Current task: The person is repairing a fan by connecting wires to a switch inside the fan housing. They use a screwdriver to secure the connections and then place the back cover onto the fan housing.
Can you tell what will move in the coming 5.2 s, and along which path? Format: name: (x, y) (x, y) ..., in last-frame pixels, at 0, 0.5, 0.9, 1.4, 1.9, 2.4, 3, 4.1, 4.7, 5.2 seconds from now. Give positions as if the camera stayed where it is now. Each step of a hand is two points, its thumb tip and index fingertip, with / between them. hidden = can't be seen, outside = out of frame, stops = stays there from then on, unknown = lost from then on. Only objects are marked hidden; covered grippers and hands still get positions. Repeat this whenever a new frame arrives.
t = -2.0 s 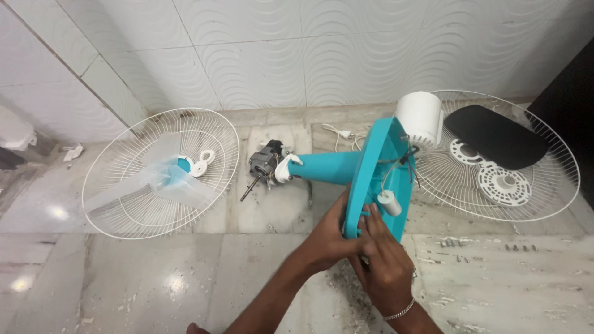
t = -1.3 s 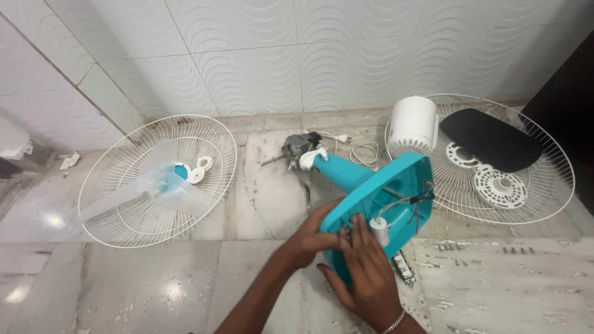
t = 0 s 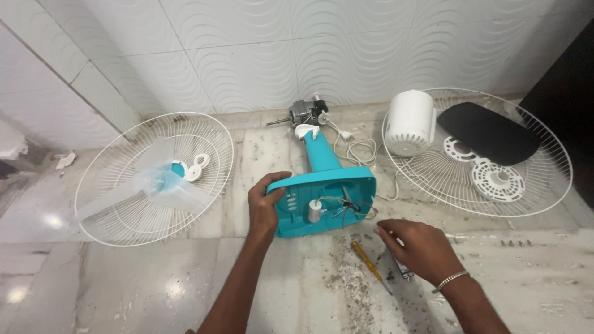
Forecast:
black switch block with white push buttons: (404, 267) (404, 267) (404, 267) (404, 267) (401, 257) (399, 256) (402, 257) (395, 256) stops
left hand: (283, 191)/(289, 176) (293, 199)/(273, 171) (258, 190)/(252, 183) (261, 191)/(265, 180) (228, 182)/(253, 178) (236, 175)/(244, 186) (254, 187)/(253, 182) (268, 182)/(266, 170) (299, 189)/(295, 184) (286, 180)/(283, 171)
right hand: (379, 233)/(379, 229) (403, 226)/(402, 210) (418, 233)/(422, 214) (404, 256)/(404, 239) (411, 247)/(406, 236) (404, 233)/(411, 242) (393, 256)/(407, 242) (390, 229)/(406, 204) (387, 224)/(395, 199) (402, 238)/(400, 226)

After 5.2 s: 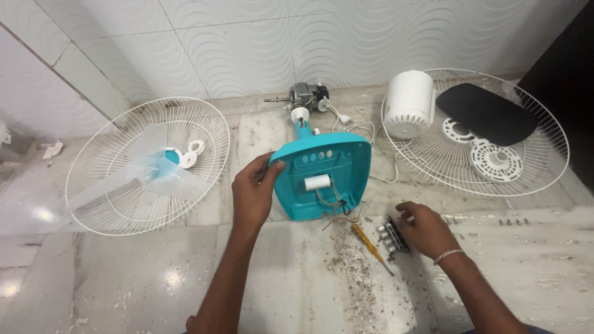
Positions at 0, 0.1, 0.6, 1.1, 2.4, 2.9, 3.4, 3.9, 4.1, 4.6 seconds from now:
black switch block with white push buttons: (393, 237) (393, 237) (388, 235) (396, 212) (393, 189) (385, 186) (340, 173) (321, 165) stops
left hand: (282, 163)/(278, 154) (283, 164)/(278, 154) (291, 162)/(283, 150) (271, 158)/(277, 148) (273, 158)/(275, 151) (276, 157)/(277, 152) (289, 162)/(280, 150) (312, 180)/(280, 145) (307, 176)/(278, 146) (302, 174)/(278, 145)
right hand: (400, 220)/(398, 208) (392, 225)/(401, 214) (381, 241)/(391, 225) (396, 209)/(397, 197) (416, 183)/(407, 184) (403, 191)/(399, 180) (363, 178)/(363, 167) (343, 169)/(343, 161) (340, 167)/(342, 160) (336, 163)/(346, 160)

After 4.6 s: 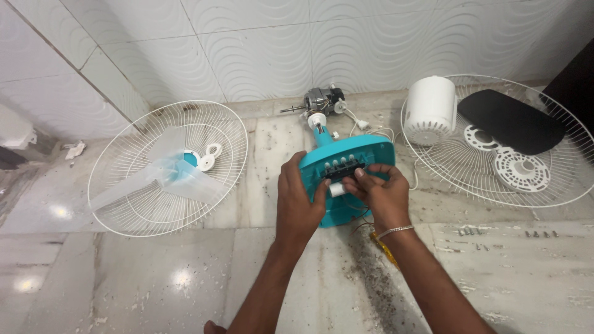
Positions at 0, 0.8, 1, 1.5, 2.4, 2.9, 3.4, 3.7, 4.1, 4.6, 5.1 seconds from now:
left hand: (326, 181)/(302, 152) (324, 180)/(301, 152) (323, 180)/(301, 153) (324, 180)/(301, 153) (323, 179)/(302, 153) (331, 180)/(305, 151) (330, 176)/(305, 151) (331, 175)/(306, 151) (331, 178)/(307, 151) (333, 175)/(318, 146) (334, 174)/(322, 146)
right hand: (360, 170)/(369, 167) (360, 168)/(369, 164) (360, 168)/(367, 163) (363, 167)/(367, 162) (362, 166)/(365, 165) (363, 166)/(364, 165) (362, 167)/(365, 164) (391, 176)/(392, 170) (453, 197)/(451, 193) (496, 192)/(493, 181) (502, 203)/(501, 198)

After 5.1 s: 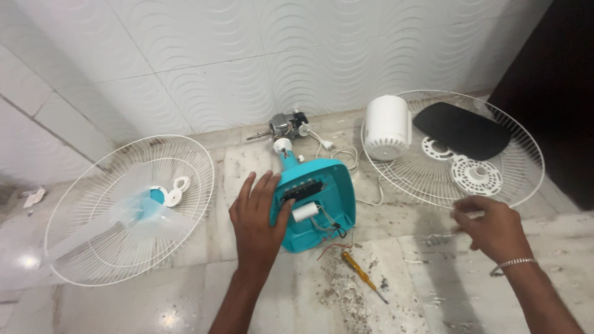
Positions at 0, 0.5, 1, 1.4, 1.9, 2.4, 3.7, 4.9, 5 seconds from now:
small metal screw: hidden hidden hidden hidden (392, 204) (332, 187) (324, 188) stops
right hand: (456, 212)/(455, 207) (463, 236)/(459, 227) (458, 258)/(457, 251) (458, 258)/(457, 253) (394, 206)/(399, 203) (334, 193)/(334, 186) (329, 192)/(331, 184) stops

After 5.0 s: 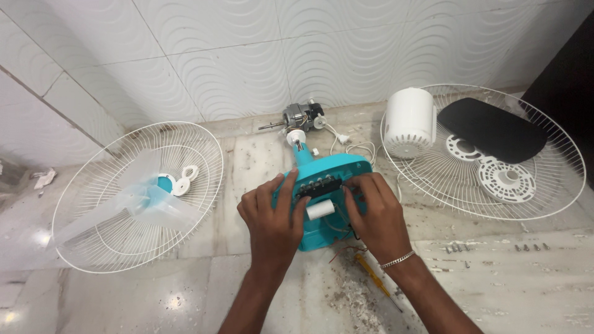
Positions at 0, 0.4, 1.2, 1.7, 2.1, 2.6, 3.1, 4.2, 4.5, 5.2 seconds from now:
yellow screwdriver: (377, 280) (377, 280) (377, 280) (365, 269) (416, 246) (425, 195) (387, 214) (381, 218) (381, 217) (374, 211)
right hand: (346, 192)/(349, 184) (346, 184)/(351, 188) (394, 259)/(400, 258) (362, 280)/(377, 271) (412, 253)/(420, 252) (436, 197)/(430, 189) (382, 218)/(383, 203) (375, 222)/(379, 206) (373, 222)/(376, 205) (378, 211)/(369, 220)

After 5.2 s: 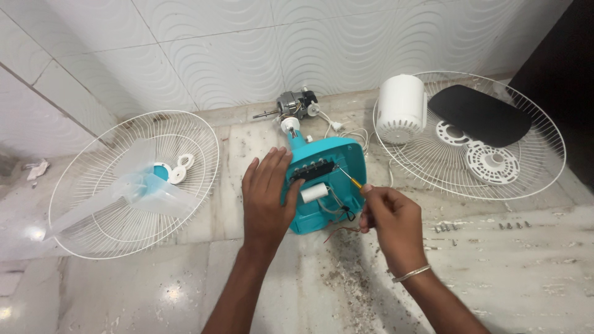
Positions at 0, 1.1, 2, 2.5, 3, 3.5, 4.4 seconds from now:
right hand: (366, 189)/(359, 199) (364, 196)/(366, 184) (357, 204)/(358, 188) (357, 192)/(356, 200) (369, 191)/(370, 190) (361, 195)/(367, 186) (359, 195)/(364, 183)

